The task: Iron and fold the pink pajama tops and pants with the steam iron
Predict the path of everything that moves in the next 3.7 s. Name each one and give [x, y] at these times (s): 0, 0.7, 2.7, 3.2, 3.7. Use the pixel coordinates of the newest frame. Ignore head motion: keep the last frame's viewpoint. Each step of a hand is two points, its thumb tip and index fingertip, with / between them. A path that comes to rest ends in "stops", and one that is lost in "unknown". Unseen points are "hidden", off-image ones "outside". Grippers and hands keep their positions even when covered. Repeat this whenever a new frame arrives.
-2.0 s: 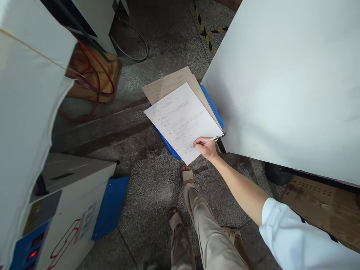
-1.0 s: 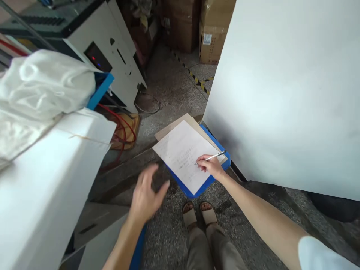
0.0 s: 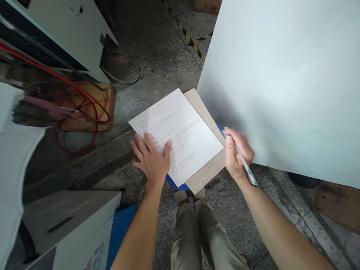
white handwritten paper sheet: [177, 135] [187, 136] [191, 171] hidden hidden
brown cardboard sheet: [207, 146] [176, 95] [148, 130] hidden hidden
black and silver pen: [243, 161] [238, 156] [191, 180] hidden hidden
left hand: [172, 145]/[147, 135] [184, 148]/[160, 135] outside unknown
right hand: [220, 143]/[215, 135] [240, 148]/[237, 141] unknown

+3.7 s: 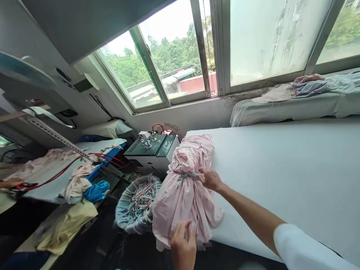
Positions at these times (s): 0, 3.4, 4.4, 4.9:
pink pajama top with heart patch: hidden outside [269, 178] [264, 177]
right hand: [200, 178]/[201, 180] [242, 268]/[243, 269] outside [349, 181]/outside

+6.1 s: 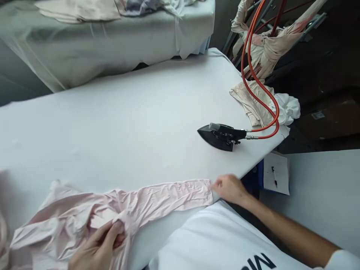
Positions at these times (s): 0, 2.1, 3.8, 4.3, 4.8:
black steam iron: [220, 137] [220, 137] [208, 149] [222, 138] [222, 138]
pink pajama top with heart patch: [101, 225] [120, 220] outside [154, 258] [115, 147]
right hand: [207, 175]/[213, 180] [192, 175]/[183, 168] [199, 147]/[210, 148] unknown

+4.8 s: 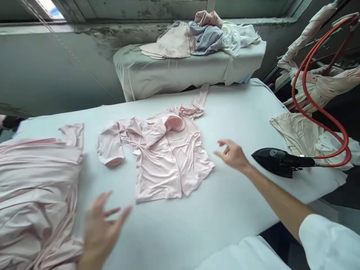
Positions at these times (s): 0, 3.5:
pink pajama top with heart patch: [166, 154] [174, 182]
left hand: [127, 206]/[110, 192] outside
right hand: [214, 151]/[215, 141] [259, 203]/[262, 209]

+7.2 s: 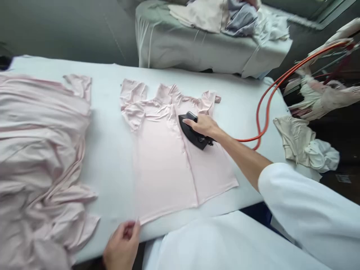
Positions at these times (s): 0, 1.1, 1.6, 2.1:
black steam iron: [195, 130] [266, 140] stops
pink pajama top with heart patch: [174, 154] [184, 162] [189, 196] [189, 196]
left hand: [138, 227]/[133, 231] [147, 214]/[143, 213] unknown
right hand: [186, 125]/[197, 130] [233, 190]/[235, 201] [239, 166]/[240, 167] [232, 148]/[232, 150]

